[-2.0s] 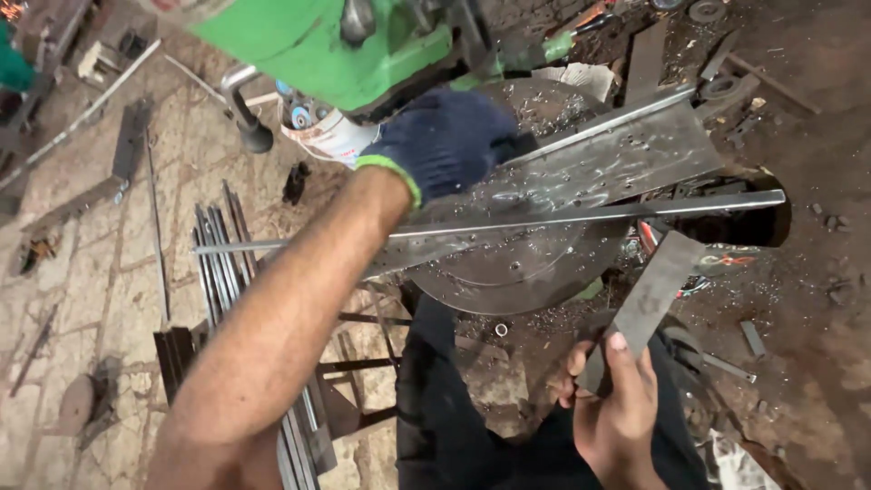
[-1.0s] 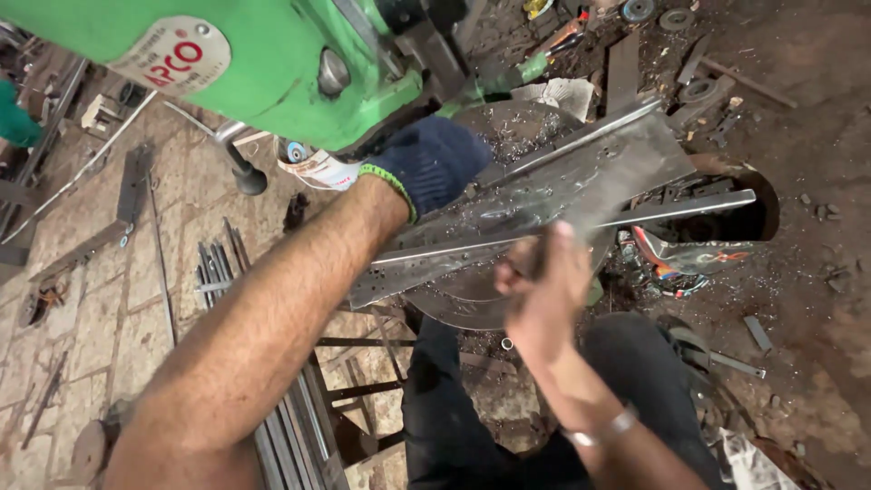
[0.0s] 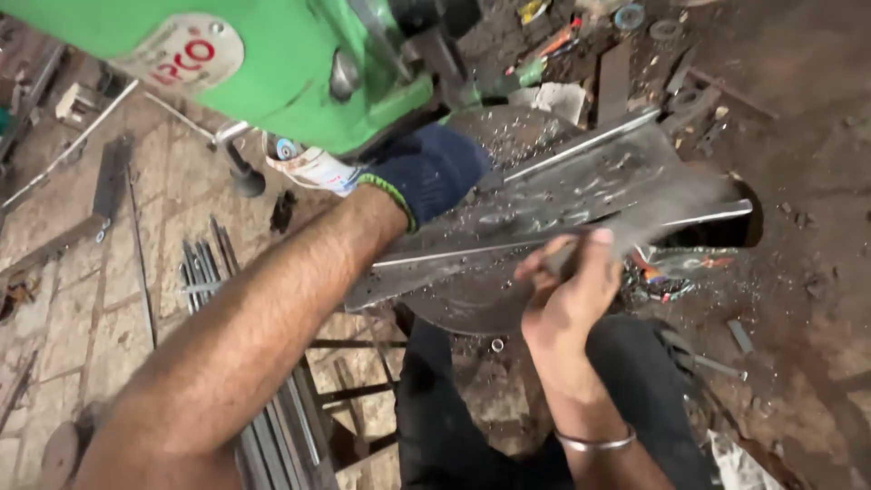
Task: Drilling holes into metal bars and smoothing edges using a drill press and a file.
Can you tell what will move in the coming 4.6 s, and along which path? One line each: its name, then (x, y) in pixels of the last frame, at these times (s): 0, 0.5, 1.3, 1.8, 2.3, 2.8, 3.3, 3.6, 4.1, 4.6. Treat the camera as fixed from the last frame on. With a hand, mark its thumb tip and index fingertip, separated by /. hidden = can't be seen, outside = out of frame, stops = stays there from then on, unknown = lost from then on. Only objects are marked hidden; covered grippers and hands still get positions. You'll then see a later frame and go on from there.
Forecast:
flat metal file: (640, 223) (654, 284) (664, 287) hidden hidden hidden hidden hidden hidden hidden
small metal block: hidden hidden (406, 351) (533, 358) hidden hidden hidden hidden hidden hidden
drill press spoked feed handle: hidden hidden hidden hidden hidden hidden hidden outside outside (140, 69)
left hand: (453, 166)/(449, 165) (468, 209)/(473, 208) (408, 364)/(416, 362) (531, 350)/(535, 360) (603, 351)/(603, 335) (486, 394)/(498, 375) (301, 454)/(310, 426) (205, 356)/(214, 323) (326, 294)/(333, 271) (344, 341)/(358, 324)
right hand: (567, 228)/(549, 238) (634, 314)/(616, 310) (672, 285)/(691, 290) (708, 329)/(701, 326) (699, 351)/(692, 347) (722, 278)/(688, 266) (331, 238)/(339, 137) (478, 192)/(473, 167) outside outside

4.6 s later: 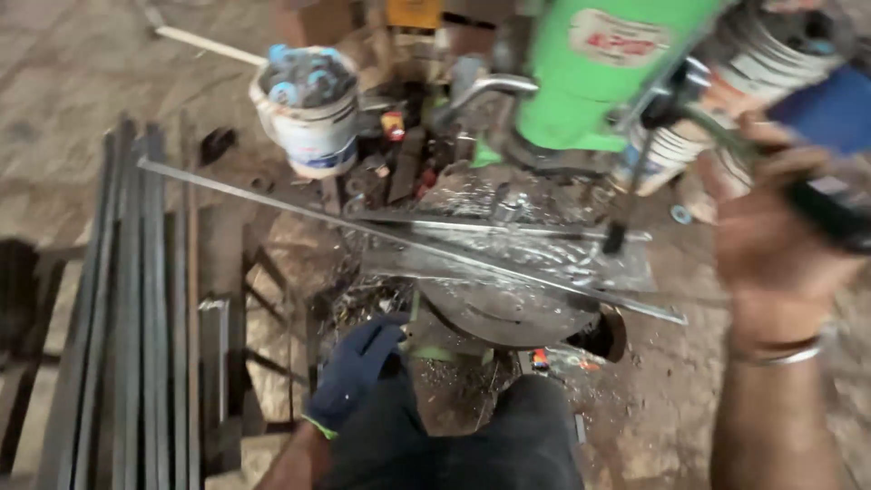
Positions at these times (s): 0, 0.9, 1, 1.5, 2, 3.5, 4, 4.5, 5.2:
long square metal bar: (415, 244) (415, 244) (413, 237) (415, 236) (403, 241) (434, 245) (390, 234) (392, 230) (358, 232)
drill press spoked feed handle: (694, 116) (684, 103) (683, 103) (676, 94) (674, 81) (735, 103) (747, 121) (760, 138) (776, 146)
left hand: (395, 329)/(406, 318) (426, 256)/(422, 231) (436, 252)/(433, 228) (444, 255)/(442, 233) (409, 164)/(409, 147) (451, 255)/(447, 242) (429, 243)/(436, 225) (470, 239)/(464, 200) (353, 235)/(332, 220)
right hand: outside/(801, 159) (606, 170)/(607, 185) (606, 176)/(610, 196) (610, 223)/(624, 228) (642, 235)/(673, 214) (769, 138)/(815, 100) unknown

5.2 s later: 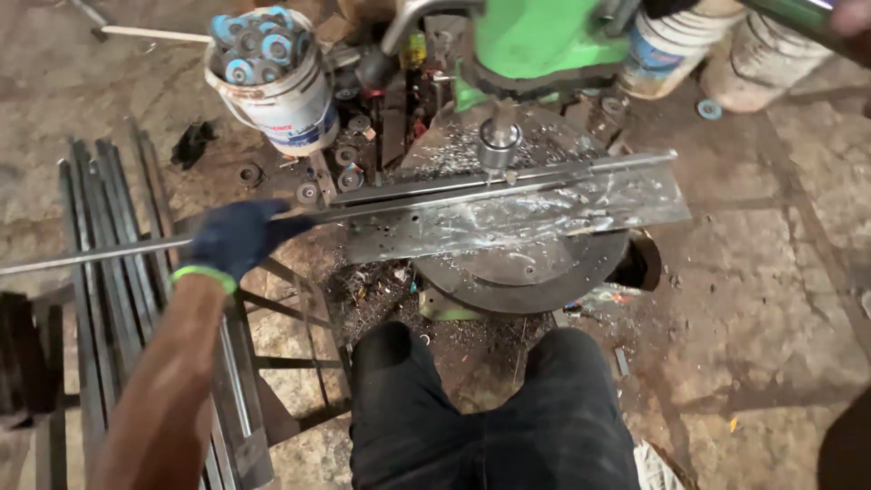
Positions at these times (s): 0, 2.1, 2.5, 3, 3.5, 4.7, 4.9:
long square metal bar: (320, 216) (280, 226) (272, 228) (279, 222) (272, 226) (254, 233) (249, 229)
drill press spoked feed handle: (776, 14) (745, 58) (758, 43) (726, 54) (695, 5) (700, 1) outside
left hand: (315, 220)/(292, 208) (285, 212)/(270, 225) (282, 205)/(262, 222) (289, 201)/(270, 216) (346, 218)/(322, 218) (342, 222)/(312, 221) (342, 222)/(314, 219)
right hand: (794, 55)/(782, 49) (742, 141)/(803, 89) (776, 112)/(818, 43) (703, 175)/(758, 93) (634, 119)/(645, 149) (623, 78)/(624, 95) (627, 98)/(629, 107)

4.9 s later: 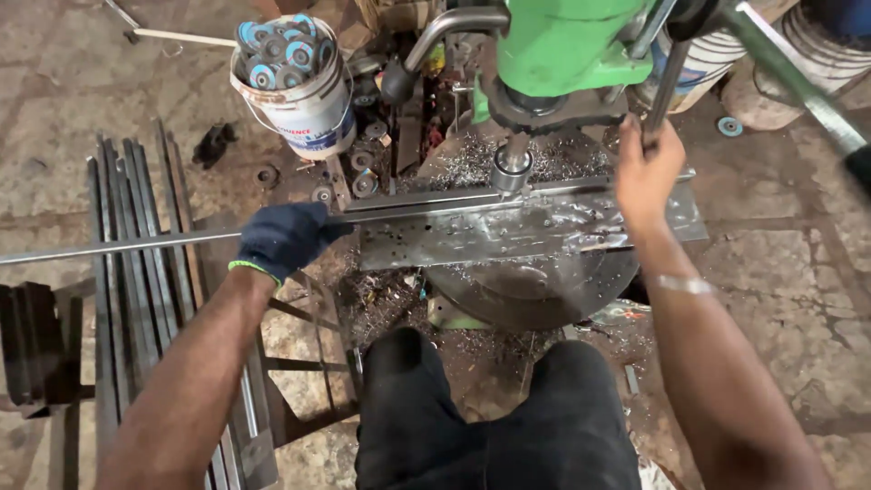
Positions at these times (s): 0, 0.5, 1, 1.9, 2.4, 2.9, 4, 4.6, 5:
long square metal bar: (252, 233) (259, 236) (261, 235) (306, 222) (342, 218) (354, 215) stops
drill press spoked feed handle: (708, 20) (725, 30) (747, 42) (759, 51) (761, 60) (757, 22) (752, 36) (747, 35) (752, 41)
left hand: (344, 229)/(317, 225) (347, 231)/(320, 231) (336, 230)/(322, 224) (322, 231)/(287, 235) (341, 223)/(315, 225) (353, 217)/(334, 200) (353, 213)/(343, 201) (361, 217)/(346, 202) (363, 217)/(348, 202)

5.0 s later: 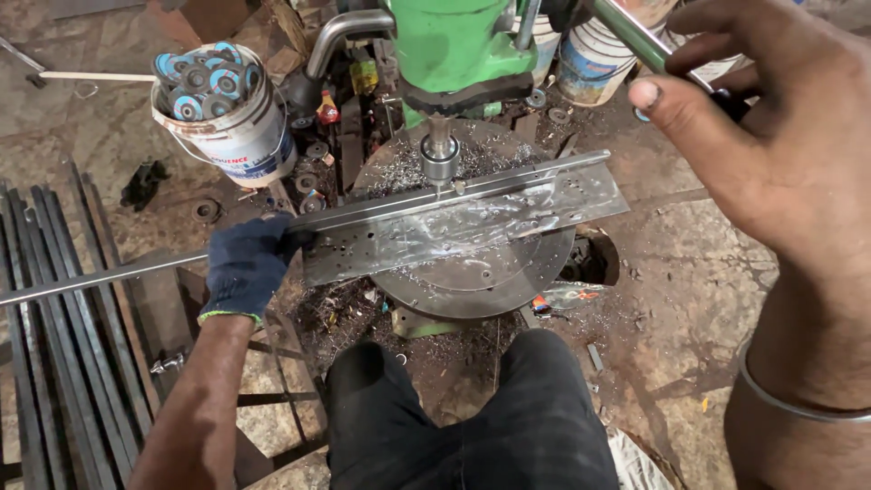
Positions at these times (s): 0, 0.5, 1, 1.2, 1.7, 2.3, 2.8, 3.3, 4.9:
drill press spoked feed handle: (626, 30) (633, 20) (646, 47) (634, 51) (620, 50) (614, 48) (589, 5) outside hidden
left hand: (310, 237)/(293, 223) (306, 237)/(296, 226) (312, 232)/(293, 224) (315, 234)/(293, 231) (323, 240)/(288, 249) (321, 238)/(295, 241) (321, 235)/(287, 245) (324, 235)/(295, 246) (260, 251)/(228, 272)
right hand: (646, 87)/(685, 40) (665, 79)/(693, 55) (668, 119)/(691, 72) (664, 132)/(681, 81) (656, 137)/(672, 95) (649, 146)/(670, 90) (571, 153)/(591, 143) (556, 129)/(577, 152) unknown

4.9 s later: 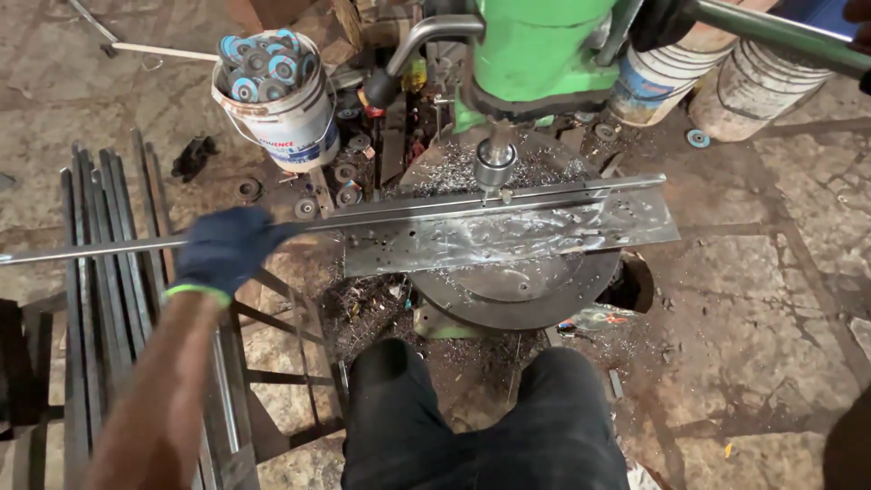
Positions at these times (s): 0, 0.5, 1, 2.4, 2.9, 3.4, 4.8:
long square metal bar: (331, 222) (371, 210) (370, 274) (373, 215) (391, 210) (397, 209) (369, 212)
drill press spoked feed handle: hidden hidden (702, 42) (692, 49) (705, 33) (695, 44) (659, 24)
left hand: (302, 231)/(269, 248) (351, 221)/(320, 220) (332, 290)/(312, 280) (356, 227)/(333, 218) (358, 220)/(330, 221) (362, 224)/(328, 227) (346, 223)/(329, 215)

